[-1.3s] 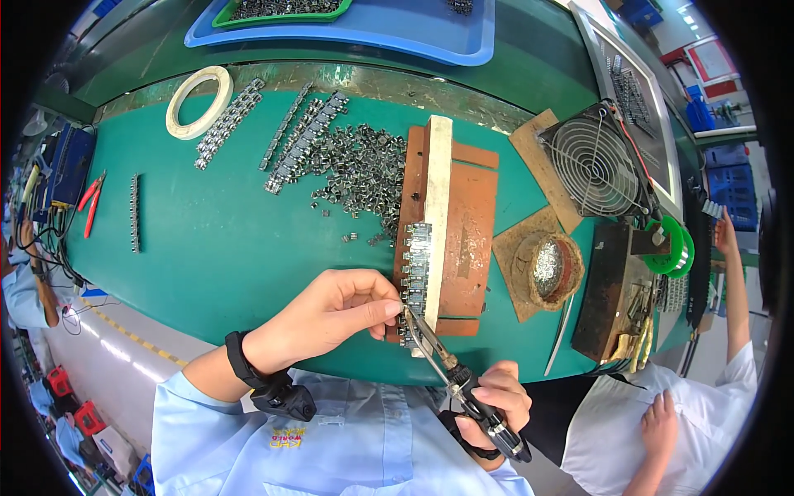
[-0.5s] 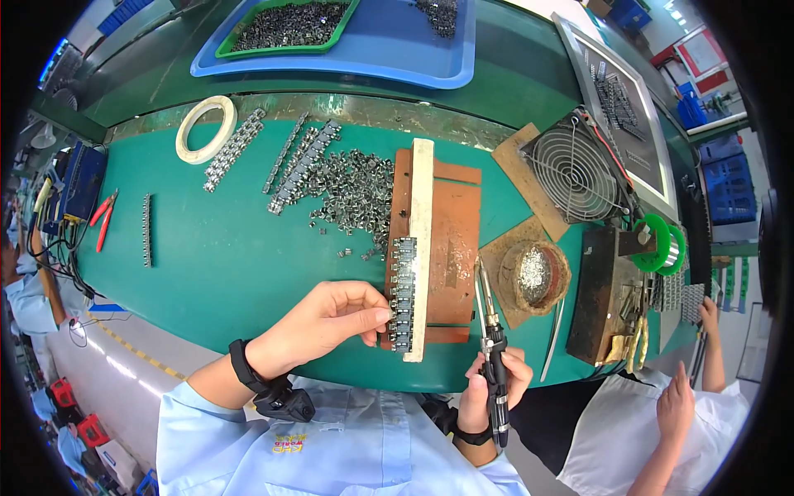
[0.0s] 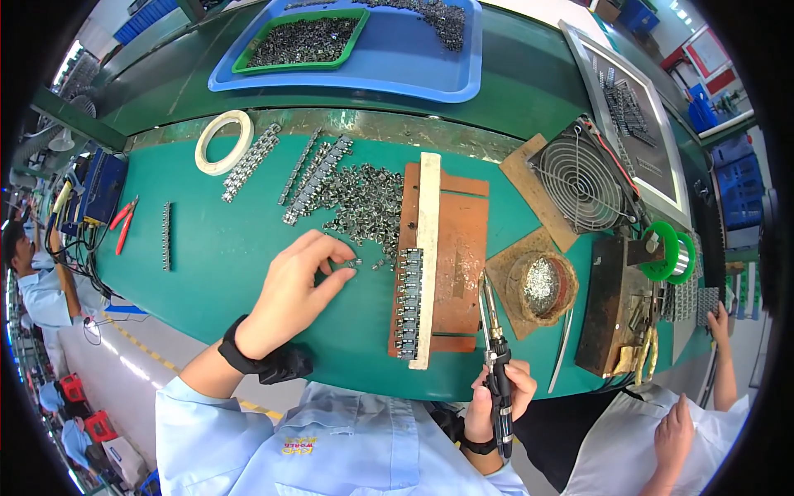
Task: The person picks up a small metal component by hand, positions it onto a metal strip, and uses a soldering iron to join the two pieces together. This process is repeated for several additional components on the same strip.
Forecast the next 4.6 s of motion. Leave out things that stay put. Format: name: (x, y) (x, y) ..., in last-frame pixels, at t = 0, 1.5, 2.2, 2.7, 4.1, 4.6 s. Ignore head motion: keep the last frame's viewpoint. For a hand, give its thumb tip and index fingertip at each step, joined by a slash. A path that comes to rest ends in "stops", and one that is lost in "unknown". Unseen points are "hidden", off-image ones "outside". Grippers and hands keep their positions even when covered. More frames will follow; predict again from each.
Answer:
black soldering iron: (498, 357) (496, 358) (484, 406) (456, 417) (457, 420) (530, 374)
small metal component: (351, 264) (395, 353) (398, 355) (400, 352) (400, 354) hidden
left hand: (343, 270)/(343, 260) (389, 352)/(387, 339) (390, 355)/(388, 352) (391, 355)/(393, 350) stops
right hand: (474, 389)/(508, 367) (470, 384)/(506, 365) (466, 441)/(503, 410) (445, 448)/(470, 427) (448, 452)/(476, 428) (499, 403)/(532, 386)

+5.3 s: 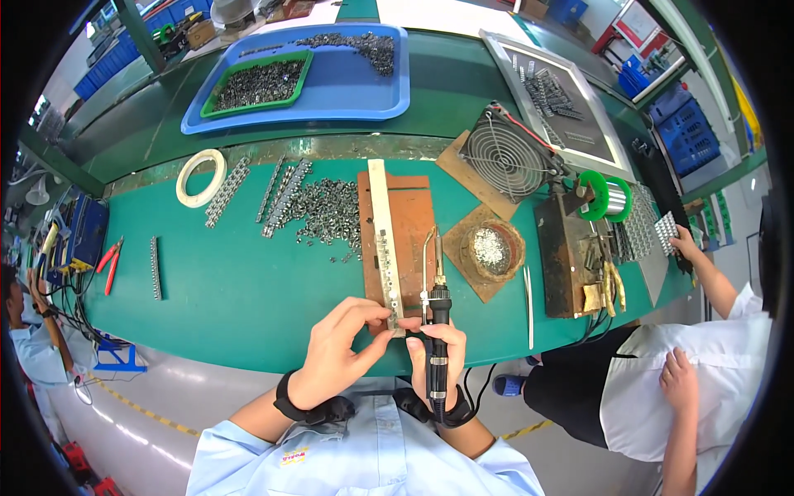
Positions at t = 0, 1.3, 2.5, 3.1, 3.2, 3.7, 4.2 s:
long grey metal strip: (387, 278) (386, 257) (374, 275) (374, 278) (376, 278) (370, 277) (377, 278)
left hand: (386, 332)/(386, 316) (388, 300)/(382, 287) (374, 324)/(359, 291) (368, 315)/(373, 305) (370, 309)/(373, 302) (371, 315)/(366, 301) (373, 320)/(370, 300)

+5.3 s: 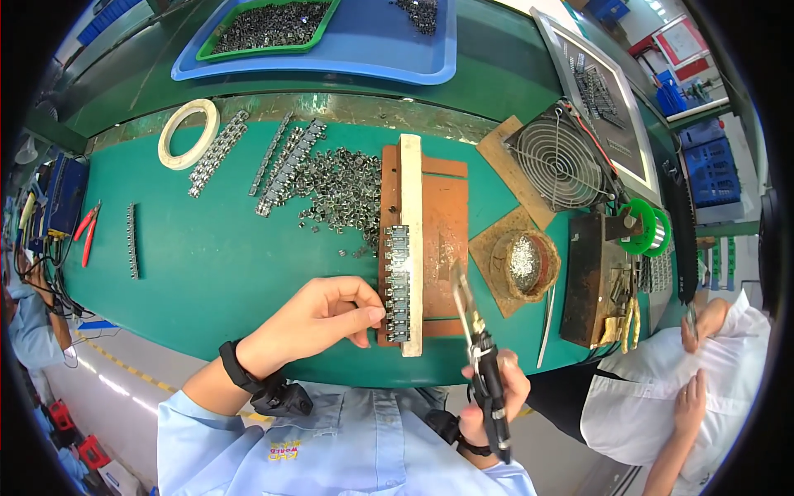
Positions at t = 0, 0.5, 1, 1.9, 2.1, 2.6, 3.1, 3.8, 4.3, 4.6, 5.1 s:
black soldering iron: (483, 355) (455, 387) (450, 383) (451, 386) (452, 386) (451, 384) (524, 357) (486, 328) (457, 393) (451, 389) (450, 390)
right hand: (454, 406)/(486, 371) (447, 422)/(468, 389) (443, 421)/(462, 385) (446, 425)/(463, 388) (446, 424)/(464, 387) (446, 423)/(464, 386) (495, 383)/(530, 360) (461, 359)/(496, 329) (453, 431)/(471, 392) (448, 429)/(465, 393) (447, 425)/(464, 393)

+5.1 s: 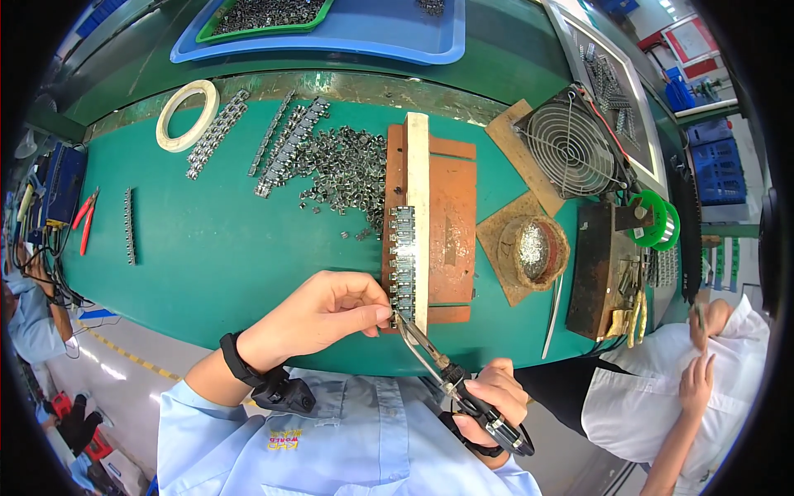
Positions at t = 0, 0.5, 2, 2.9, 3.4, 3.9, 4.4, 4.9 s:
black soldering iron: (454, 379) (455, 384) (501, 318) (465, 390) (459, 388) (456, 390) (451, 394) (526, 340)
right hand: (450, 416)/(468, 383) (450, 424)/(467, 387) (475, 344)/(508, 319) (459, 425)/(482, 388) (451, 424)/(470, 388) (450, 426)/(469, 392) (447, 430)/(465, 395) (502, 364)/(537, 344)

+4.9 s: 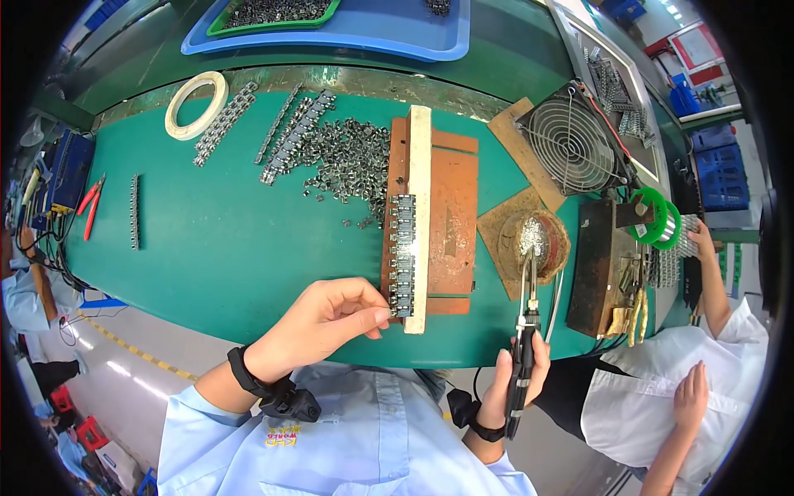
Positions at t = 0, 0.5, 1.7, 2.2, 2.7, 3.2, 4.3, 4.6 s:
black soldering iron: (526, 335) (485, 311) (498, 327) (500, 326) (494, 322) (496, 310) (465, 299) (482, 287)
long grey metal strip: (402, 255) (402, 255) (167, 206) (142, 215) stops
long grey metal strip: (226, 129) (226, 129) (226, 129) (226, 129) (218, 155) (425, 307) (409, 310) (387, 261)
left hand: (384, 313)/(385, 319) (383, 313)/(386, 315) (167, 228)/(167, 226) (194, 167)/(185, 162) (201, 200)/(190, 200) (374, 360)/(369, 356) (396, 323)/(384, 325) (380, 267)/(367, 279)
right hand: (502, 359)/(537, 340) (461, 337)/(494, 313) (480, 339)/(505, 310) (479, 338)/(508, 311) (473, 339)/(500, 314) (432, 349)/(487, 316) (408, 342)/(456, 317) (434, 324)/(471, 300)

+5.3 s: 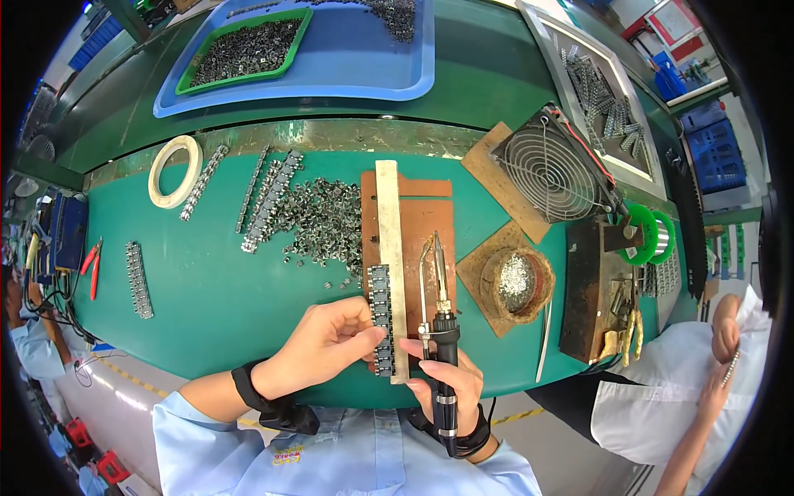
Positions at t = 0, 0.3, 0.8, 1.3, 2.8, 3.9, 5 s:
black soldering iron: (444, 337) (431, 346) (445, 348) (458, 346) (465, 347) (483, 345) (427, 309)
left hand: (383, 332)/(366, 341) (384, 329)/(367, 339) (390, 321)/(368, 331) (390, 295)/(377, 310) (324, 252)/(329, 230) (306, 272)/(307, 261) (362, 355)/(368, 344)
right hand: (403, 381)/(426, 360) (393, 386)/(409, 371) (400, 384)/(422, 371) (412, 386)/(437, 367) (432, 380)/(454, 363) (460, 399)/(498, 341) (388, 358)/(417, 330)

